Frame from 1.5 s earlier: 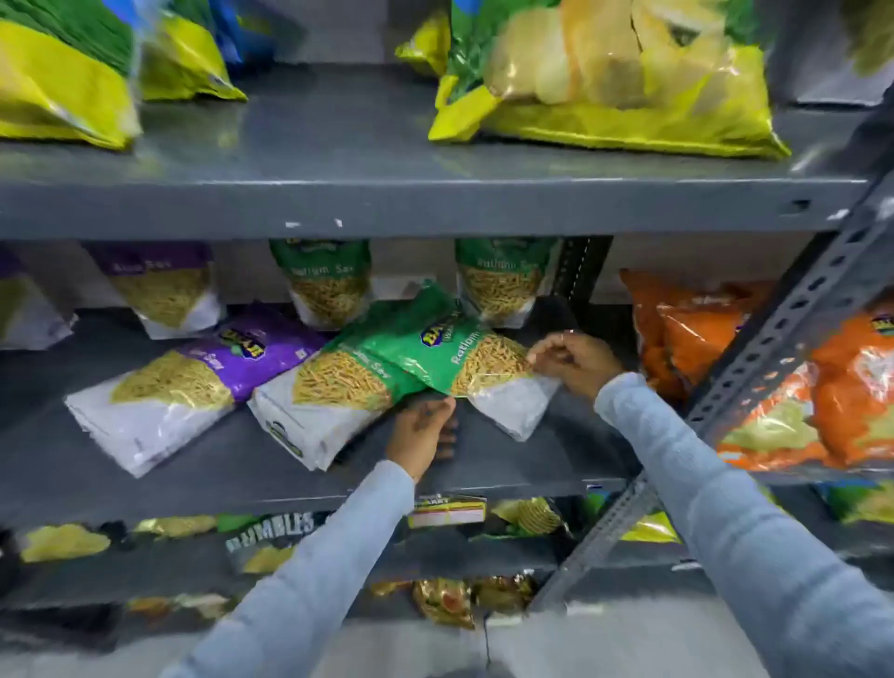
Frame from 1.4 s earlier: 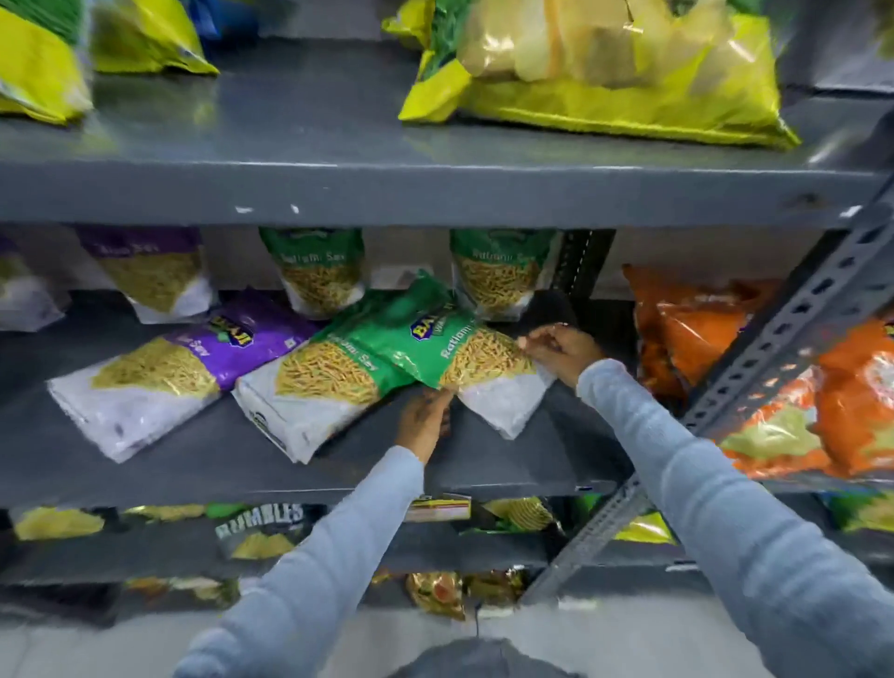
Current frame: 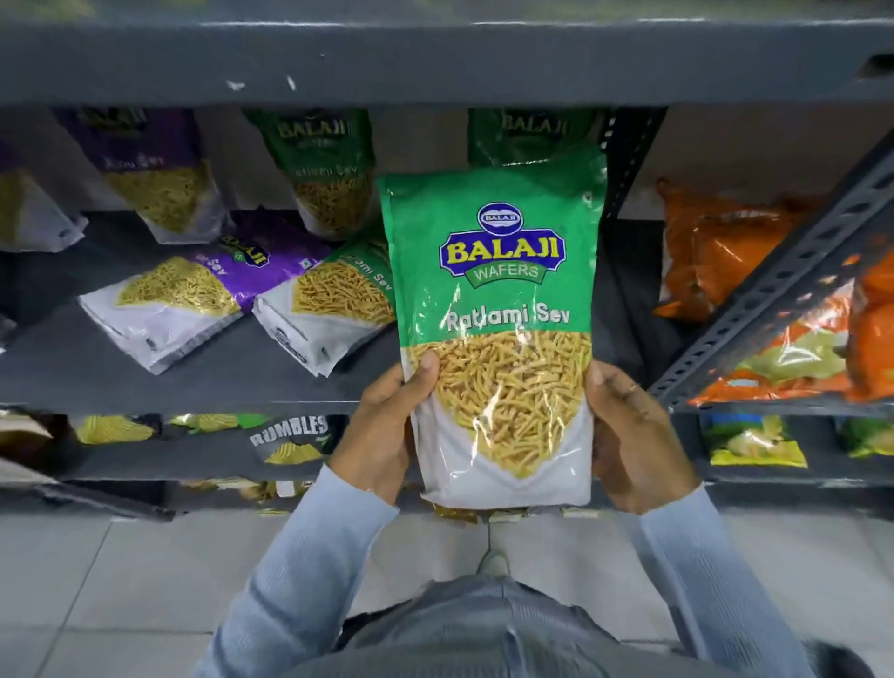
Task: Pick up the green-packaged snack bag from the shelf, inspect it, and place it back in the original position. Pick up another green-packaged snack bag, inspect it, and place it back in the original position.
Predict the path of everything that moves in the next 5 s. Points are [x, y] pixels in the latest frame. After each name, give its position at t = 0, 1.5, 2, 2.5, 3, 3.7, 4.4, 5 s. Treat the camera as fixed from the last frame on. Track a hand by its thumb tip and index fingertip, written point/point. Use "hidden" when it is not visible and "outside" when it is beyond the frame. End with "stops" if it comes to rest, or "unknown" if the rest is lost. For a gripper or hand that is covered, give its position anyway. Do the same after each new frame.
green Balaji Ratlami Sev bag: [500, 333] [543, 254] [557, 271] stops
green Balaji Ratlami Sev bag: [335, 301] [335, 301] [335, 301] [374, 294] [359, 324] [239, 304] [299, 241] [314, 255]
left hand: [441, 363]/[458, 359] [491, 289]/[497, 294] [431, 291]/[435, 250] [318, 276]/[325, 270] [299, 305]/[305, 320] [136, 393]/[186, 347] [263, 298]/[244, 253] [291, 319]/[281, 286]
right hand: [600, 387]/[559, 368] [583, 293]/[588, 283] [569, 372]/[573, 355] [352, 325]/[356, 336] [339, 356]/[346, 361] [276, 374]/[316, 341] [350, 299]/[355, 261] [364, 321]/[378, 295]

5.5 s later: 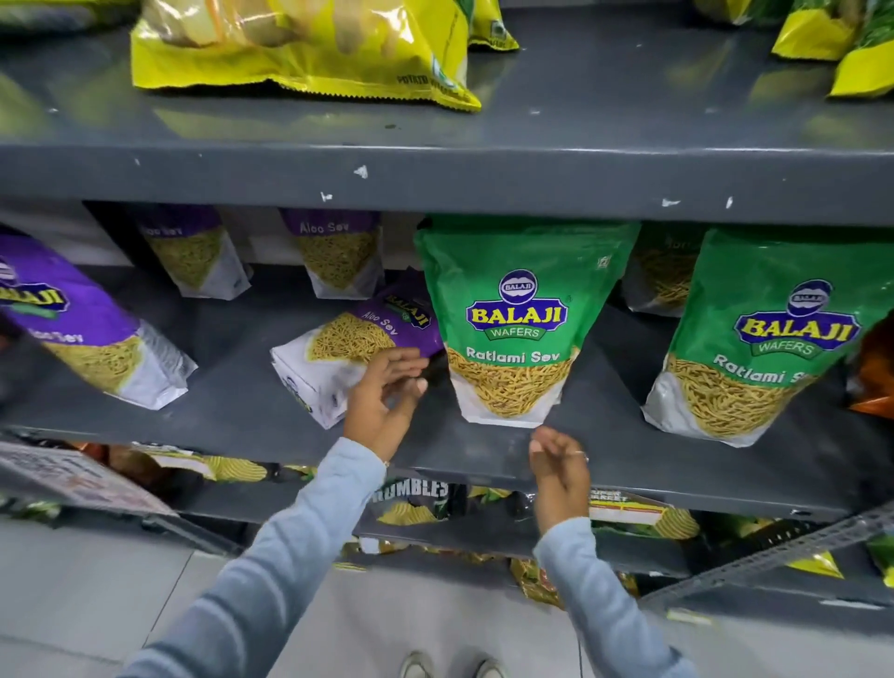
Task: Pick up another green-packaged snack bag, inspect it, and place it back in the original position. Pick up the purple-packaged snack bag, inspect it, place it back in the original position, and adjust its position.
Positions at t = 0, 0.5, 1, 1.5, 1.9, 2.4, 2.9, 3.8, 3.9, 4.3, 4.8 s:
purple Balaji Aloo Sev bag: [356, 347] [373, 348] [335, 347] [233, 400] [223, 392] [291, 319] [315, 312] [307, 325] [311, 325] [299, 320] [301, 320]
purple Balaji Aloo Sev bag: [81, 324] [81, 324] [81, 324] [81, 324] [81, 324] [81, 324] [81, 324] [81, 324] [81, 324] [83, 305] [76, 297]
left hand: [425, 385]/[420, 360] [343, 317]/[334, 328] [280, 356]/[280, 347] [94, 488]/[181, 447] [110, 488]/[177, 447] [247, 388]/[247, 345] [269, 372]/[274, 341] [258, 416]/[248, 373] [225, 410]/[187, 363] [167, 382]/[42, 337] [156, 365]/[31, 344]
right hand: [531, 446]/[534, 432] [365, 390]/[374, 396] [317, 411]/[323, 398] [185, 512]/[265, 462] [188, 506]/[262, 452] [323, 388]/[329, 350] [334, 383]/[353, 350] [308, 417]/[347, 384] [307, 418]/[345, 383] [261, 417]/[339, 376] [269, 415]/[339, 380]

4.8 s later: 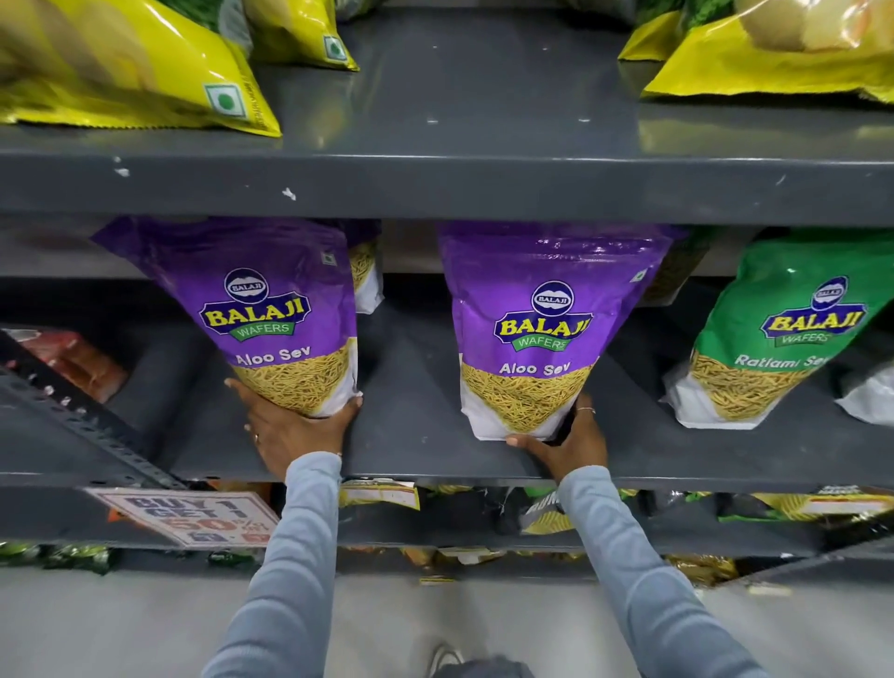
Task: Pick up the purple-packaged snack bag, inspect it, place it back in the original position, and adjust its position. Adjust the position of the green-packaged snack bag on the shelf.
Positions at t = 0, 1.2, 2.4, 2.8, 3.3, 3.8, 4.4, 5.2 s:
green Balaji Ratlami Sev bag: [873, 394] [873, 394] [873, 394] [873, 394] [873, 394] [873, 394] outside outside
green Balaji Ratlami Sev bag: [785, 333] [785, 333] [785, 333] [763, 340] [761, 339] [781, 332] stops
purple Balaji Aloo Sev bag: [538, 335] [523, 329] [448, 331] stops
left hand: [366, 392]/[232, 377] [488, 431]/[459, 390] [739, 441]/[670, 386] [708, 427]/[667, 403] [703, 426]/[667, 400] outside/[890, 427] outside/[850, 406] outside/[871, 411]
right hand: [505, 437]/[556, 395] [522, 437]/[551, 396] [747, 425]/[783, 380] [748, 424]/[743, 398] [747, 423]/[748, 395] outside outside outside

